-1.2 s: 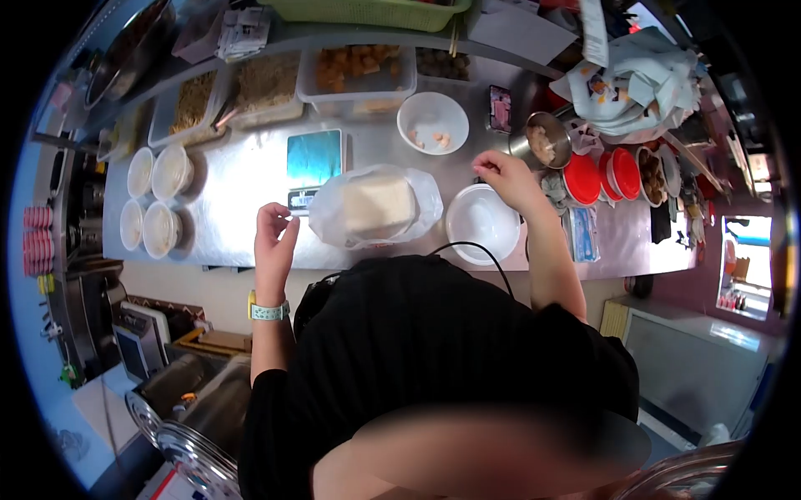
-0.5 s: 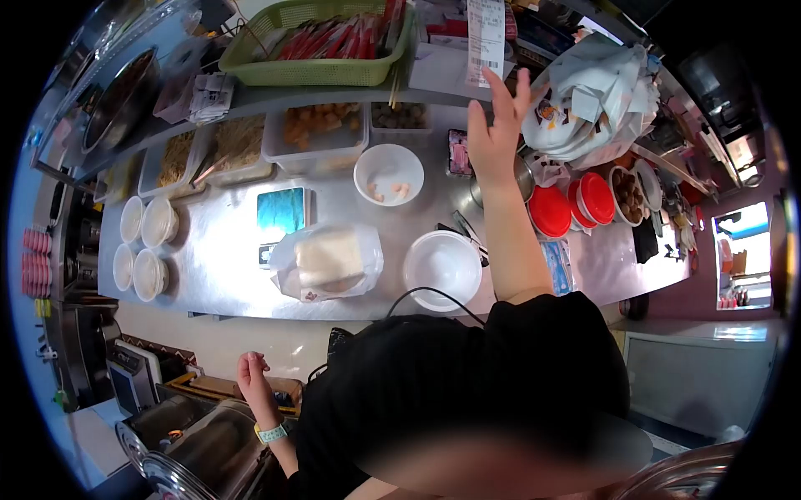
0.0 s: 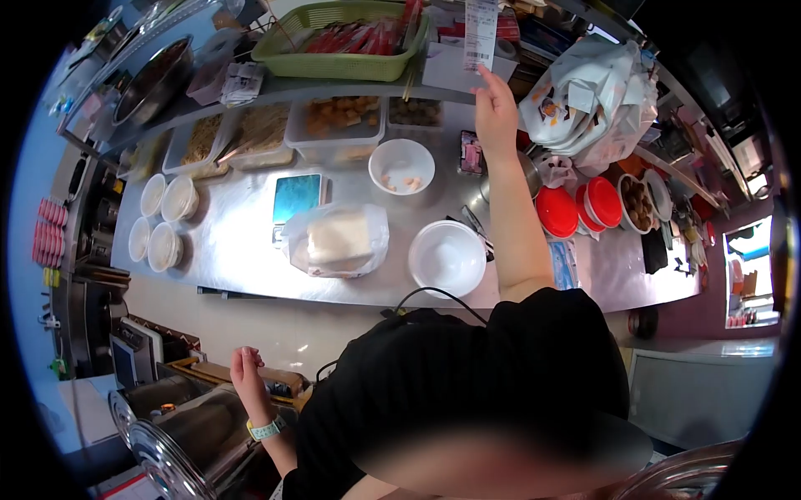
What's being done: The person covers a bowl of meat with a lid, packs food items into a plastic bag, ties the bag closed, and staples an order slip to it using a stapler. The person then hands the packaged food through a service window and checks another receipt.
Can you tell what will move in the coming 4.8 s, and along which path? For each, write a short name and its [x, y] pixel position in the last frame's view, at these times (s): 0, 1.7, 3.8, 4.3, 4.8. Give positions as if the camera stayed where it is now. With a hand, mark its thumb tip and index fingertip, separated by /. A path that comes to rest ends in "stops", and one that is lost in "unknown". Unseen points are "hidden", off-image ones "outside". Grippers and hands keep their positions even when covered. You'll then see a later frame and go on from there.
small cup of dark sauce: hidden outside [334, 230] stops
printed order slip: [479, 34] hidden hidden [457, 13] hidden
left hand: [245, 349]/[256, 355] outside [283, 242]/[286, 222] [287, 253]/[290, 230] [281, 250]/[284, 234]
right hand: [480, 91]/[479, 70] [287, 486]/[281, 490] [379, 19]/[377, 11] [382, 23]/[368, 1] [305, 159]/[304, 109]

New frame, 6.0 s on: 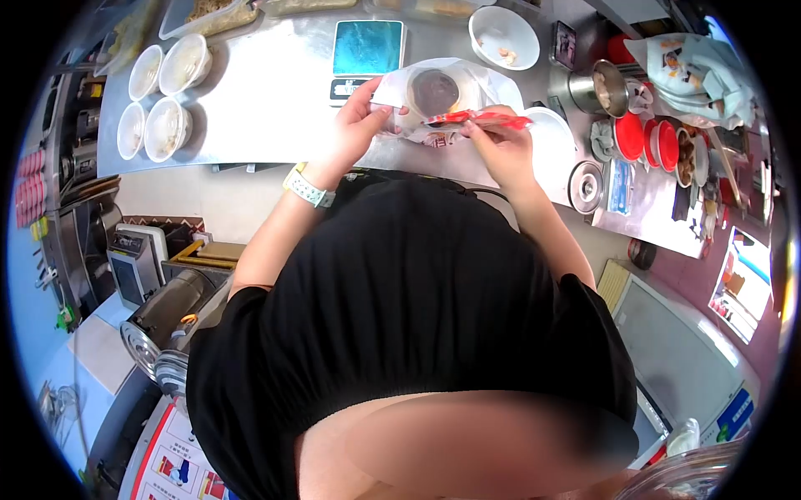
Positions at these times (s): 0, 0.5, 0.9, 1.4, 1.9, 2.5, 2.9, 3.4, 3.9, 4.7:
white plastic takeout bag: [444, 102] [446, 104] [445, 105] [441, 106] [446, 105] [455, 107] [459, 116] [451, 125] [448, 135] [454, 143]
red chopstick packet: [478, 119] [454, 130] [443, 125] [416, 130] [444, 135] [444, 135] [444, 135] hidden hidden hidden
left hand: [390, 106]/[392, 79] [384, 110]/[390, 89] [387, 109]/[392, 85] [389, 122]/[391, 92] [385, 105]/[392, 98] [401, 87]/[405, 80] [444, 97]/[456, 87] [457, 99]/[471, 94] [431, 96]/[444, 87] [434, 122]/[447, 111]
right hand: [469, 127]/[470, 123] [458, 141]/[452, 125] [469, 134]/[470, 130] [434, 134]/[437, 128] [509, 108]/[525, 91] [504, 112]/[502, 101] [474, 113]/[470, 90] [454, 107]/[447, 86] [461, 100]/[458, 91] [466, 113]/[467, 99]

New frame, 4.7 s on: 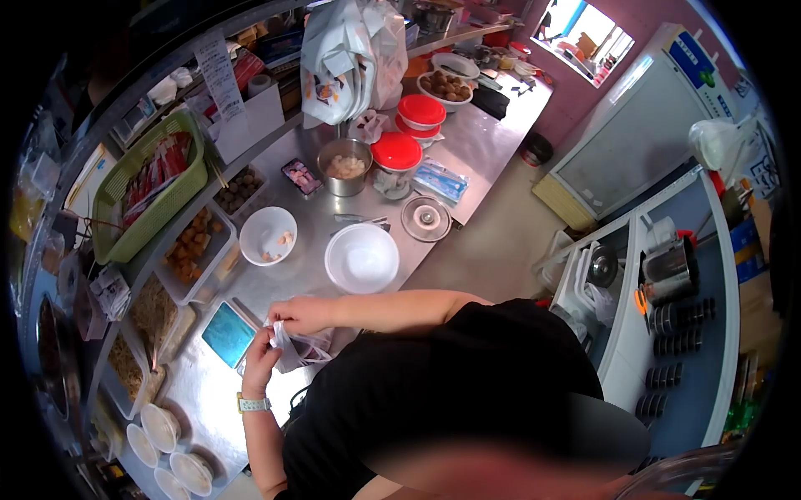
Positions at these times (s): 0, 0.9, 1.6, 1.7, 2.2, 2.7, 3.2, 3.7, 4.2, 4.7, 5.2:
white plastic takeout bag: [302, 346] [285, 339] [283, 338] [282, 339] [283, 334] [282, 338] [286, 339] [282, 340] [286, 343] [285, 341] [293, 340]
left hand: [281, 350]/[279, 337] [284, 330]/[283, 335] [285, 334]/[278, 333] [283, 332]/[277, 333] [280, 328]/[276, 331] [282, 334]/[270, 339] [285, 349]/[278, 354] [277, 352]/[271, 358] [278, 334]/[273, 340] [279, 344]/[275, 347] [285, 352]/[280, 360]
right hand: [284, 328]/[275, 320] [286, 328]/[290, 329] [288, 321]/[287, 320] [288, 319]/[289, 321] [288, 323]/[286, 321] [279, 319]/[279, 318] [283, 318]/[293, 317] [286, 319]/[293, 319] [282, 326]/[286, 328] [289, 324]/[300, 325] [305, 314]/[314, 313]

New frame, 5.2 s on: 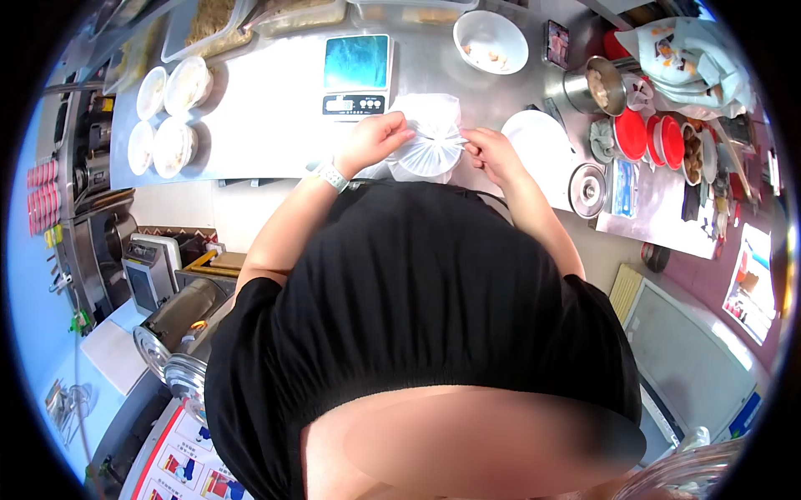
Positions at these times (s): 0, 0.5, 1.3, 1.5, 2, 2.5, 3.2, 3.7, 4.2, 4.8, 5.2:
white plastic takeout bag: [427, 137] [432, 130] [437, 148] [428, 131] [425, 132] [423, 128] [446, 132] [439, 130] [436, 126] [455, 128] [461, 136]
printed order slip: hidden hidden hidden hidden hidden hidden [695, 109] [747, 140] [738, 110] [728, 141] [714, 172]
left hand: [409, 138]/[395, 138] [421, 106]/[416, 81] [432, 138]/[441, 105] [424, 138]/[423, 129] [398, 143]/[399, 141] [409, 161]/[416, 117] [424, 150]/[421, 116] [426, 143]/[393, 126] [425, 140]/[393, 131] [439, 147]/[413, 136] [427, 154]/[419, 144]
right hand: [464, 132]/[471, 142] [458, 114]/[442, 114] [447, 128]/[448, 123] [453, 135]/[464, 138] [449, 129]/[457, 136] [676, 30]/[696, 37] [705, 107]/[708, 100] [745, 132]/[749, 129] [734, 110]/[736, 104] [727, 109]/[728, 106] [694, 165]/[681, 153]

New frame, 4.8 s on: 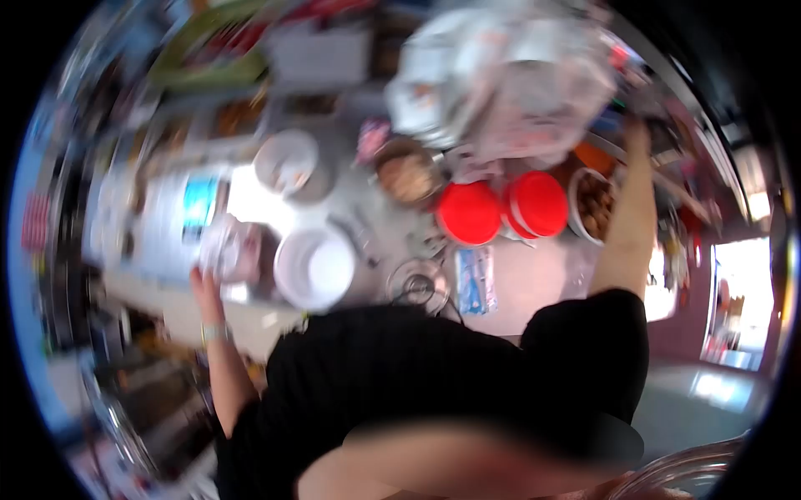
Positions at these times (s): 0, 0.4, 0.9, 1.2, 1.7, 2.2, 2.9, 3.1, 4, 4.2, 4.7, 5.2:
white plastic takeout bag: [234, 252] [228, 260] [215, 258] [212, 258] [220, 247] [212, 256] [199, 270] [197, 270] [209, 260] [217, 258] [212, 270] [198, 294]
printed order slip: [581, 153] [517, 215] [223, 289] [218, 286] [217, 278] [209, 283] [204, 289] [202, 290] [204, 292] [205, 285] [201, 284] [235, 336]
black stapler: [353, 240] [353, 240] [353, 240] [353, 240] [353, 240] [359, 220] [182, 246] [186, 246] [331, 199] [342, 214] [343, 229] [359, 235]
left hand: [211, 270]/[202, 262] [203, 275]/[202, 268] [192, 267]/[198, 258] [190, 267]/[198, 258] [200, 265]/[201, 258] [193, 268]/[195, 262] [190, 268]/[191, 264] [188, 267]/[191, 264] [205, 257]/[207, 247] [218, 244]/[219, 237] [212, 244]/[211, 236] [174, 262]/[163, 258]
right hand: [624, 119]/[625, 113] [493, 221]/[472, 215] [218, 294]/[226, 299] [218, 287]/[224, 293] [353, 240]/[355, 219] [346, 233]/[359, 196] [167, 246]/[175, 226] [171, 247]/[178, 230] [305, 198]/[324, 173] [316, 220]/[332, 192] [335, 215]/[344, 198] outside

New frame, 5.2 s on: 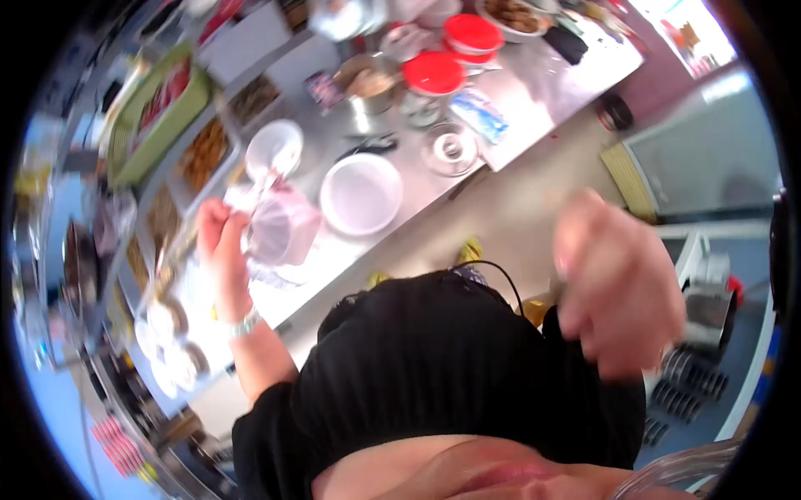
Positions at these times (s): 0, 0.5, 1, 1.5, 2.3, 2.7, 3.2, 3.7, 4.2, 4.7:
white plastic takeout bag: [280, 225] [494, 144] [623, 91] [667, 93] [667, 58] [671, 36] [654, 10] [633, 13] [621, 4] [633, 4]
printed order slip: [353, 256] [544, 190] hidden hidden hidden [664, 21] hidden hidden hidden hidden
left hand: [239, 214]/[226, 214] [528, 61]/[520, 51] [649, 70]/[650, 60] [687, 79]/[688, 75] [678, 43]/[677, 38] [650, 17]/[648, 13] [635, 11]/[632, 8] [635, 11]/[631, 7] [630, 9]/[627, 8] [638, 18]/[635, 17]
right hand: [635, 359]/[610, 351] [760, 287]/[758, 294] [679, 123]/[674, 115] [682, 84]/[681, 82] [673, 47]/[672, 48] [678, 26]/[678, 32] [661, 5]/[660, 8] [641, 7]/[641, 8] [632, 4]/[632, 4] outside

